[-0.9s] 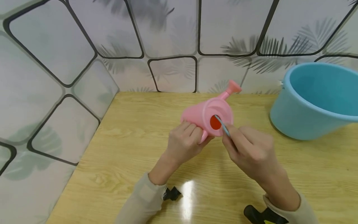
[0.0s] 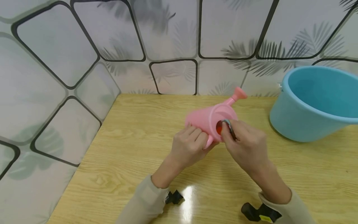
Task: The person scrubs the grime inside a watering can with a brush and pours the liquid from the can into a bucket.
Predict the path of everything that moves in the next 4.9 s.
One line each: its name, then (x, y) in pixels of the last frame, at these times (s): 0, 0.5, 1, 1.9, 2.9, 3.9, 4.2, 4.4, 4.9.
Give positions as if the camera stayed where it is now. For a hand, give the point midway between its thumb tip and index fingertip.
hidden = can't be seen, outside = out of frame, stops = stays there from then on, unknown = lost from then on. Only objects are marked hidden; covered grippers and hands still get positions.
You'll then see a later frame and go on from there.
pink watering can: (209, 120) (204, 117) (203, 116) (200, 115) (200, 114) (203, 118) (204, 118) (206, 120) (203, 118)
blue-handled brush: (226, 123) (221, 127) (221, 122) (222, 124) (218, 125) (219, 128) (220, 129) (224, 132) (219, 127)
left hand: (208, 141) (206, 138) (204, 137) (200, 136) (200, 135) (202, 138) stops
right hand: (227, 131) (225, 125) (229, 125) (238, 127) (231, 130) (223, 135) (220, 133) (223, 139) (234, 127)

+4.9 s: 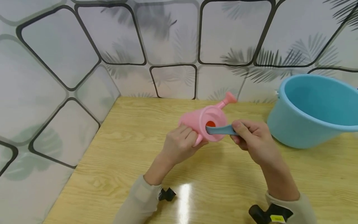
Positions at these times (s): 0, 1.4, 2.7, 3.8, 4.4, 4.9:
pink watering can: (201, 121) (204, 122) (209, 126) (210, 126) (205, 123) (203, 122)
left hand: (201, 142) (204, 143) (210, 146) (211, 144) (207, 141) (206, 142)
right hand: (232, 131) (233, 130) (226, 137) (228, 132) (227, 131) (231, 134)

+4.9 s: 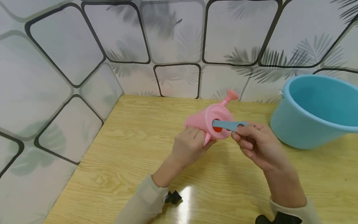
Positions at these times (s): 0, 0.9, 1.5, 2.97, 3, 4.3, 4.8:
pink watering can: (207, 121) (212, 125) (213, 127) (215, 128) (214, 128) (215, 128) (212, 126)
blue-handled brush: (223, 125) (225, 130) (227, 132) (228, 132) (229, 131) (227, 132) (226, 132)
left hand: (209, 141) (213, 146) (212, 147) (213, 149) (213, 148) (212, 149) (210, 147)
right hand: (235, 133) (231, 136) (240, 138) (240, 132) (241, 132) (234, 130) (236, 129)

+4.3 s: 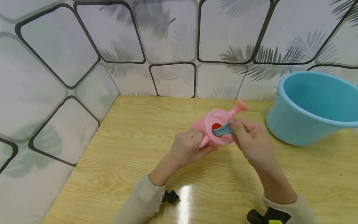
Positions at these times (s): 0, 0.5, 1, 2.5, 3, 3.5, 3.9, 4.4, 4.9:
blue-handled brush: (222, 131) (220, 130) (223, 132) (225, 141) (223, 138) (220, 131) (214, 132) (218, 134) (221, 136)
right hand: (229, 128) (230, 127) (234, 130) (235, 141) (232, 141) (225, 130) (215, 130) (218, 132) (220, 133)

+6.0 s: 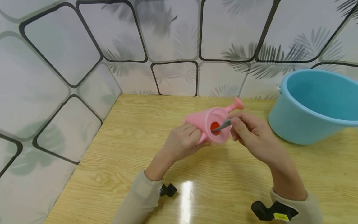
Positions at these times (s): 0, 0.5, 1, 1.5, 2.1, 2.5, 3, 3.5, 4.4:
blue-handled brush: (222, 126) (222, 124) (218, 131) (218, 133) (219, 135) (221, 133) (222, 131) (220, 130) (215, 128)
right hand: (227, 124) (214, 127) (226, 127) (227, 129) (229, 130) (229, 129) (228, 131) (226, 131) (219, 133)

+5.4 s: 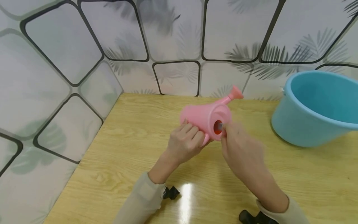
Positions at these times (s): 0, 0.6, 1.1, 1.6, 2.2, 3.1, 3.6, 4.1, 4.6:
pink watering can: (205, 119) (211, 122) (209, 121) (209, 121) (209, 122) (209, 122) (212, 126) (213, 126) (215, 127)
blue-handled brush: (221, 126) (222, 127) (223, 128) (224, 128) (224, 130) (227, 133) (229, 135) stops
left hand: (205, 137) (208, 142) (208, 141) (208, 141) (208, 140) (208, 141) (211, 144) (212, 145) (215, 146)
right hand: (226, 131) (227, 133) (229, 134) (229, 133) (229, 135) (225, 134) (236, 142) stops

